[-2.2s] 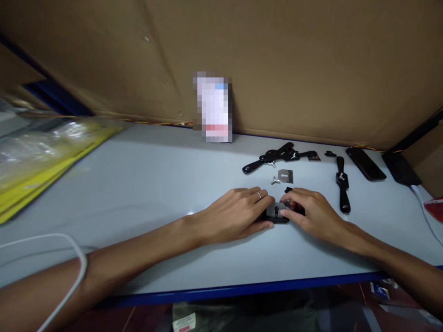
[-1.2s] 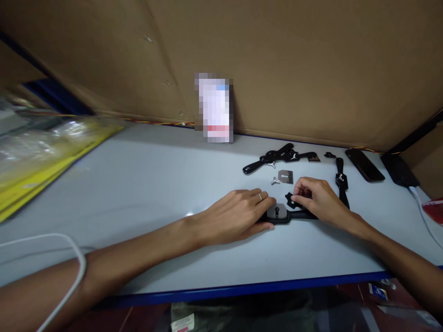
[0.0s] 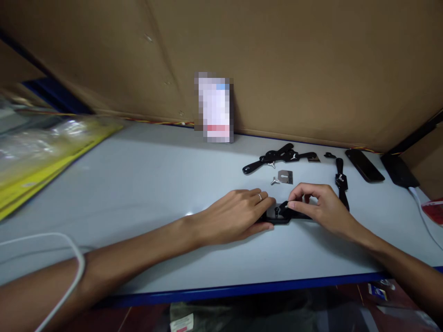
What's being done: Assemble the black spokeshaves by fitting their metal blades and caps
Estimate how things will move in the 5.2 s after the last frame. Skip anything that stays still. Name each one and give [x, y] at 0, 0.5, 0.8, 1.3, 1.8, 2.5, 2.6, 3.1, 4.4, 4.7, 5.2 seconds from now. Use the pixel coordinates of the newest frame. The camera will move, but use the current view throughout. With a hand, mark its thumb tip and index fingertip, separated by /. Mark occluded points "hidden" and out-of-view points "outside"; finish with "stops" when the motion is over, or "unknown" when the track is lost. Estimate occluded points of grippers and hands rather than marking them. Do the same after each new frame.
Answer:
silver thumbscrew: [275, 181] [275, 181] [275, 181] [274, 184] [273, 187] [290, 200] [287, 201] [292, 191] [295, 197] [291, 196] [279, 208]
right hand: [287, 203]/[289, 207] [283, 210]/[286, 215] [289, 193]/[283, 198] [289, 194]/[274, 193] [285, 198]/[270, 196] [295, 197]/[295, 203] [291, 197]/[292, 202] [295, 187]/[296, 191] [299, 199]/[297, 198] [294, 197]/[295, 198] [283, 208]/[281, 211]

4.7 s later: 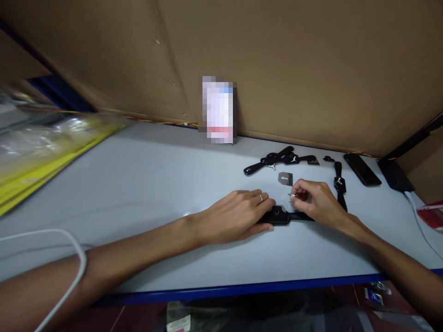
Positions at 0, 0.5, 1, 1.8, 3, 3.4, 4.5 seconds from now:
silver thumbscrew: [291, 197] [279, 209] [285, 205] [281, 209] stops
left hand: [273, 225]/[270, 210] [274, 228]/[267, 212] [263, 219]/[263, 219] [268, 217]/[262, 219] [270, 221]/[267, 217] [269, 223]/[265, 218] [275, 226]/[263, 219]
right hand: [294, 199]/[295, 200] [284, 209]/[281, 213] [286, 205]/[286, 211] [285, 208]/[284, 215] [286, 204]/[292, 215] [288, 203]/[295, 217] [284, 204]/[289, 217]

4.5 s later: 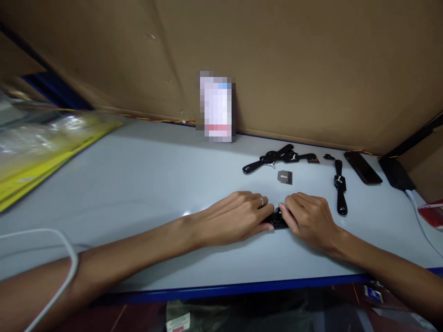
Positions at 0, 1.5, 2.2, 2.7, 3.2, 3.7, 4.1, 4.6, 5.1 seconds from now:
right hand: [284, 203]/[288, 216] [283, 217]/[287, 217] [283, 216]/[288, 224] [284, 219]/[286, 224] [285, 216]/[289, 223] [296, 201]/[293, 211] [303, 214]/[287, 212] [305, 223]/[288, 215] [303, 223]/[291, 219]

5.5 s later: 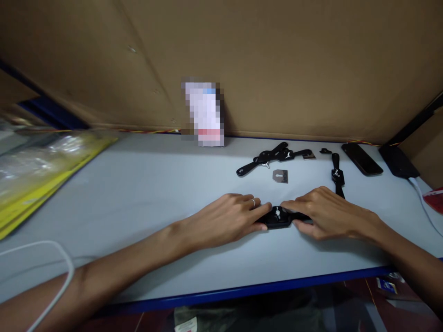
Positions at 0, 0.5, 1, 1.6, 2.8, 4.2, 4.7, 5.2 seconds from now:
left hand: [269, 227]/[262, 215] [268, 225]/[259, 219] [266, 225]/[258, 219] [268, 227]/[257, 218] [269, 226]/[257, 218] [267, 226]/[256, 219] stops
right hand: [301, 220]/[288, 217] [299, 220]/[297, 219] [299, 220]/[296, 218] [297, 212]/[280, 211] [296, 212]/[281, 213] unknown

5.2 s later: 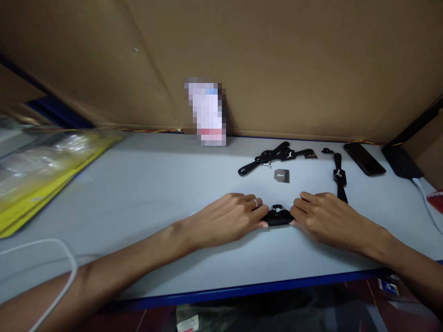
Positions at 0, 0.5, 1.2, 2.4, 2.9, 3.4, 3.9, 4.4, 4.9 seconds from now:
black spokeshave: [279, 218] [279, 218] [278, 219] [275, 221] [275, 221] [275, 219] [299, 203] [324, 176] [324, 176]
black spokeshave cap: [278, 213] [279, 214] [278, 215] [275, 216] [274, 216] [274, 214] [301, 194] [323, 177] [323, 177]
silver thumbscrew: [278, 209] [279, 211] [278, 211] [274, 210] [274, 209] [275, 209] [302, 191] [322, 176] [322, 176]
black spokeshave cap: [327, 150] [327, 150] [327, 150] [327, 150] [327, 150] [327, 150] [327, 150] [327, 151] [310, 155]
right hand: [297, 217]/[300, 220] [300, 214]/[296, 215] [290, 211]/[292, 220] [279, 209]/[286, 218] [279, 209]/[285, 218] [278, 210]/[282, 213] [309, 194]/[305, 201] [334, 154]/[328, 146] [319, 157]/[312, 149]

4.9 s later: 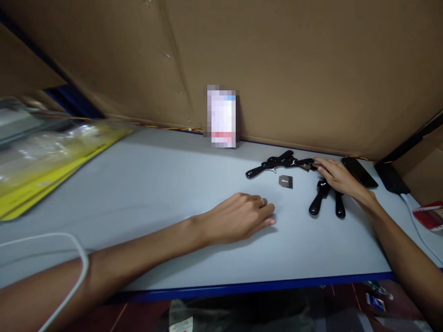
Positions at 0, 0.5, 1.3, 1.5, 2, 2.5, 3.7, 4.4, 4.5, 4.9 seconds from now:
black spokeshave: [322, 190] [322, 190] [322, 190] [322, 190] [322, 190] [322, 190] [322, 190] [327, 189] [328, 190] [326, 179]
black spokeshave cap: [322, 186] [322, 186] [322, 186] [322, 186] [322, 186] hidden hidden [323, 188] [324, 188] [322, 176]
silver thumbscrew: [323, 184] [323, 184] [323, 184] [323, 184] [323, 184] hidden hidden [322, 186] [322, 186] [321, 174]
slotted metal blade: [285, 182] [285, 182] [284, 193] stops
slotted metal blade: [307, 166] [287, 168] stops
black spokeshave cap: [312, 165] [293, 179] stops
black spokeshave body: [289, 162] [282, 163] [267, 177] [266, 179] [266, 182] [276, 194] [278, 205] [279, 209] stops
silver thumbscrew: [273, 171] [273, 171] [283, 186] stops
silver thumbscrew: [292, 160] [283, 161] [269, 176] [267, 178] [269, 181] [287, 194] [308, 180] [304, 177] stops
black spokeshave: [338, 192] [338, 192] [338, 192] [338, 192] [338, 192] [338, 192] [338, 192] [338, 192] [340, 189] [335, 180]
left hand: [273, 220]/[260, 220] [262, 192]/[266, 185] [254, 185]/[242, 189] [257, 190]/[250, 183] [251, 186]/[247, 189] [261, 199]/[256, 203] [261, 207]/[256, 213] [262, 210]/[255, 217] stops
right hand: [320, 168]/[313, 160] [300, 185]/[289, 175] [288, 203]/[279, 198] [289, 201]/[281, 198] [287, 203]/[279, 198] [291, 198]/[288, 194] [309, 175]/[307, 179] [327, 186]/[333, 176] [325, 196]/[327, 182] [323, 181]/[324, 178]

